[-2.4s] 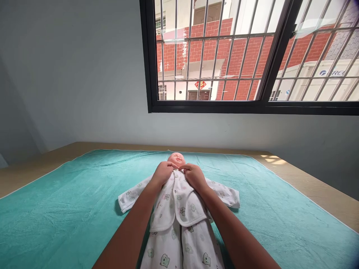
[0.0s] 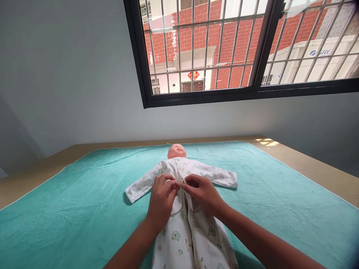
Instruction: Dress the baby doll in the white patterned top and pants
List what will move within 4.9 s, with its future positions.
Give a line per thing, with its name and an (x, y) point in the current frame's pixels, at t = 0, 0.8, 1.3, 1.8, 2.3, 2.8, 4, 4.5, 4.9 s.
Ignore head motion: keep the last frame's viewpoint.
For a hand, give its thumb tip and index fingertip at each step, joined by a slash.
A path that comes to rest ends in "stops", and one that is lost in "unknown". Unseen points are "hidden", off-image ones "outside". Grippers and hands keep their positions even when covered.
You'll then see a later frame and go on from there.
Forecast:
left hand: (176, 186)/(180, 188) (180, 185)/(178, 182) (180, 186)/(176, 183) (180, 187)/(177, 182) (179, 190)/(177, 183) (179, 190)/(176, 182) (176, 193)/(177, 186) (174, 190)/(179, 188) (175, 190)/(182, 190)
right hand: (183, 185)/(185, 190) (182, 190)/(179, 187) (183, 193)/(177, 188) (182, 195)/(177, 189) (183, 198)/(176, 189) (181, 195)/(175, 188) (186, 190)/(183, 192) (188, 191)/(179, 188) (190, 189)/(184, 189)

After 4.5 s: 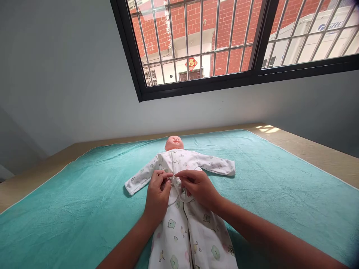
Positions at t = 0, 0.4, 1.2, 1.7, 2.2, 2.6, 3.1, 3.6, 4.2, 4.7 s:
left hand: (169, 180)/(174, 177) (170, 180)/(178, 179) (168, 183)/(174, 184) (135, 179)/(134, 175) (131, 176)/(128, 176) (125, 179)/(123, 176) (167, 206)/(167, 204) (167, 206)/(169, 210) (158, 205)/(161, 201) (158, 202)/(161, 198)
right hand: (183, 180)/(175, 178) (185, 178)/(180, 179) (184, 185)/(176, 184) (218, 191)/(210, 180) (231, 167)/(231, 163) (236, 165)/(237, 160) (207, 191)/(203, 185) (208, 191)/(204, 185) (220, 191)/(217, 195) (215, 196)/(212, 196)

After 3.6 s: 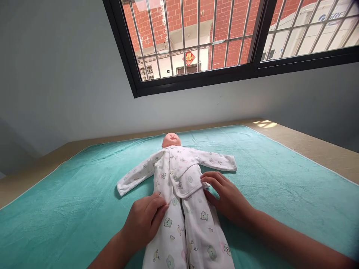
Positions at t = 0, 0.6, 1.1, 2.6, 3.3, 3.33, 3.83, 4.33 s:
left hand: (163, 206)/(165, 210) (154, 205)/(156, 201) (154, 202)/(157, 197) (152, 210)/(153, 216) (156, 186)/(153, 202) (155, 185)/(153, 197) (159, 169)/(158, 181) (160, 177)/(156, 188)
right hand: (205, 189)/(201, 183) (217, 189)/(215, 193) (213, 194)/(209, 194) (216, 186)/(207, 183) (209, 193)/(201, 188) (208, 193)/(202, 190) (206, 193)/(208, 201) (206, 193)/(206, 202)

